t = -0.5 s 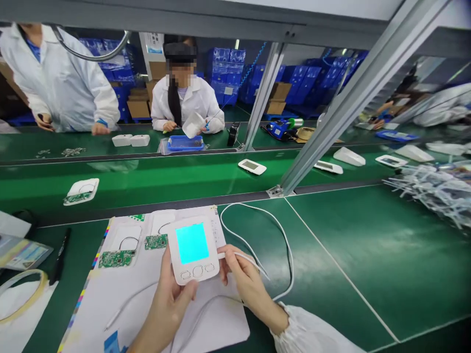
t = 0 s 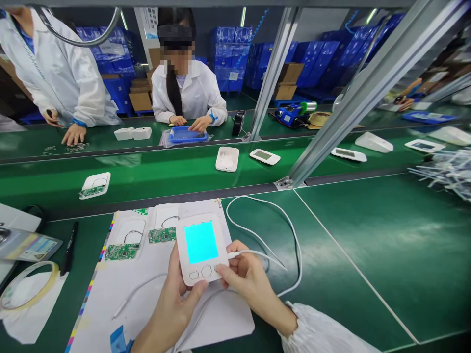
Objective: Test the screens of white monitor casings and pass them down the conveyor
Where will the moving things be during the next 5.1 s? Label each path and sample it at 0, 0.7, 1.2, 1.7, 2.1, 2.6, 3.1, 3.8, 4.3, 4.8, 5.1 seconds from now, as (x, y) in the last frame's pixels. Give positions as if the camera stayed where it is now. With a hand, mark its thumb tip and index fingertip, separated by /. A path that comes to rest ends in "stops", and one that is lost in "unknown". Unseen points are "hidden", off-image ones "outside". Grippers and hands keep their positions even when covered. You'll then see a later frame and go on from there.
white monitor casing: (202, 247) (199, 251) (199, 251) (202, 249) (202, 249) (204, 170) stops
white monitor casing: (95, 185) (95, 185) (95, 185) (95, 185) (95, 185) (95, 185) (150, 200) (185, 266) (201, 250) (201, 253) (202, 255)
white USB power cable: (271, 253) (268, 256) (268, 257) (269, 257) (268, 257) (261, 254) (265, 256) (268, 263) (265, 258) stops
left hand: (206, 273)/(182, 238) (202, 267)/(176, 236) (203, 268)/(178, 238) (195, 269)/(179, 238) (191, 268)/(176, 238) (165, 183)/(161, 177) (140, 197)/(164, 197) (200, 269)/(205, 254) (204, 274)/(177, 240) (206, 279)/(180, 240) (206, 280)/(181, 241)
right hand: (217, 265)/(226, 262) (217, 266)/(220, 265) (219, 267)/(223, 264) (220, 264)/(224, 265) (222, 262)/(222, 269) (229, 253)/(229, 285) (230, 253)/(231, 288) (219, 264)/(223, 295) (219, 262)/(221, 269) (218, 267)/(219, 273) (213, 268)/(222, 268)

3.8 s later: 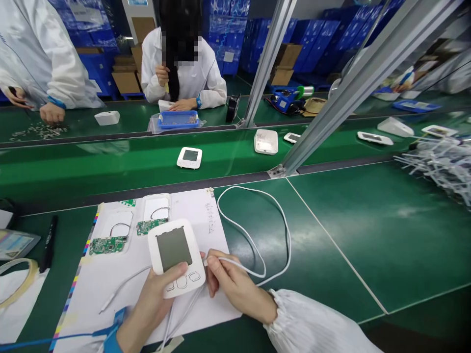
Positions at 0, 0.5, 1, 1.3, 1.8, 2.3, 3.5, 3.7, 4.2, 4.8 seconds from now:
white monitor casing: (176, 257) (187, 241) (182, 246) (181, 248) stops
white USB power cable: (258, 252) (255, 247) stops
left hand: (190, 262)/(195, 245) (193, 266)/(165, 232) (195, 271)/(169, 232) (195, 272)/(170, 234) (196, 273)/(170, 234) (197, 273)/(171, 234) (194, 275)/(172, 235) (194, 274)/(172, 235) (195, 275)/(173, 236) (190, 270)/(171, 236)
right hand: (209, 255)/(212, 285) (208, 255)/(212, 260) (208, 259)/(209, 264) (203, 261)/(213, 258) (203, 261)/(214, 257) (203, 261)/(214, 258) (203, 261)/(214, 258) (202, 261)/(214, 260) (202, 261)/(214, 260) (201, 264)/(208, 264)

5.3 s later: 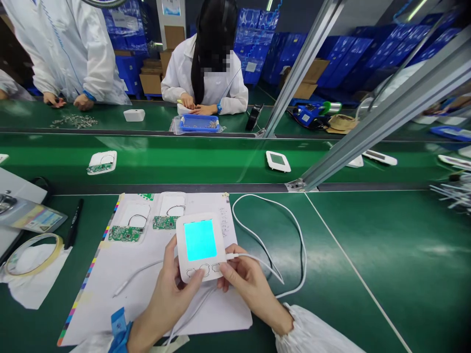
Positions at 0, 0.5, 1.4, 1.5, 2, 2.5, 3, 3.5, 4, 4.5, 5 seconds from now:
white monitor casing: (201, 247) (203, 245) (198, 232) (186, 199) (201, 147) stops
white monitor casing: (169, 211) (169, 211) (169, 211) (169, 211) (184, 207) (201, 243) (201, 244) (206, 245) (217, 236) (221, 231) (211, 239)
white monitor casing: (102, 162) (102, 162) (102, 162) (102, 162) (102, 162) (102, 162) (102, 162) (102, 162) (163, 159) (179, 229) (173, 229)
white USB power cable: (269, 257) (270, 255) (271, 259) (272, 257) (273, 258) (277, 259) (275, 257) (274, 256) (270, 244) (279, 251) (277, 252)
left hand: (202, 263)/(183, 235) (204, 261)/(186, 234) (188, 230)/(185, 214) (179, 206)/(178, 196) (191, 204)/(182, 211) (198, 248)/(193, 222) (198, 248)/(195, 223) (209, 266)/(202, 233) (168, 162)/(166, 162) (170, 246)/(173, 237) (214, 261)/(194, 230)
right hand: (220, 262)/(220, 268) (221, 263)/(220, 269) (234, 248)/(227, 274) (236, 246)/(228, 271) (234, 249)/(227, 273) (234, 250)/(234, 283) (231, 253)/(234, 284) (228, 251)/(227, 272) (232, 246)/(232, 257) (237, 246)/(237, 256) (228, 253)/(227, 256)

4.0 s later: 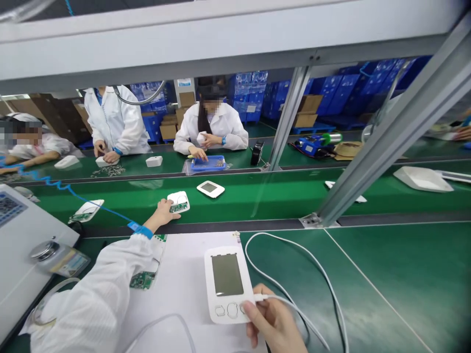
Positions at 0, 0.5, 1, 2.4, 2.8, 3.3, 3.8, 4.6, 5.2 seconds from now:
white monitor casing: (229, 282) (232, 278) (223, 286) (222, 288) (222, 288) (223, 289) (223, 290) (219, 290) (219, 289)
white monitor casing: (178, 202) (192, 273) (186, 272) stops
white USB power cable: (288, 296) (298, 306) stops
left hand: (182, 203)/(181, 202) (184, 293)/(186, 282) (228, 314)/(206, 274) (228, 320)/(197, 272) (228, 321)/(198, 272) (226, 320)/(200, 273) (227, 321)/(201, 272) (222, 310)/(203, 274) (222, 310)/(202, 276)
right hand: (245, 297)/(249, 310) (250, 296)/(253, 309) (242, 305)/(242, 308) (237, 310)/(243, 312) (236, 310)/(243, 311) (236, 310)/(245, 311) (236, 309)/(246, 313) (237, 313)/(239, 322) (239, 310)/(240, 322)

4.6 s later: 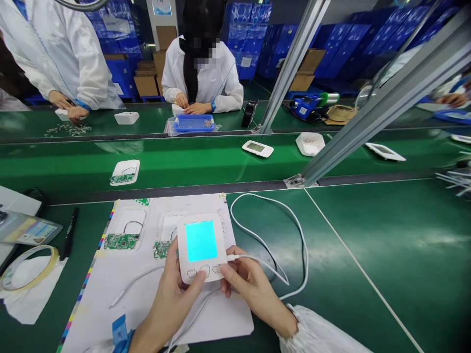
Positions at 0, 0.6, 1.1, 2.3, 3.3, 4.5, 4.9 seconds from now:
white monitor casing: (202, 248) (203, 247) (204, 247) (203, 247) (278, 163) stops
white monitor casing: (125, 173) (125, 173) (125, 173) (125, 173) (166, 166) (204, 253) (202, 252)
left hand: (204, 265)/(185, 236) (205, 265)/(185, 238) (200, 265)/(187, 235) (184, 251)/(178, 231) (168, 158)/(171, 161) (205, 264)/(209, 242) (207, 266)/(206, 260)
right hand: (220, 267)/(220, 272) (221, 264)/(222, 272) (222, 263)/(223, 270) (229, 256)/(227, 288) (236, 255)/(230, 285) (228, 257)/(234, 300) (224, 263)/(226, 293)

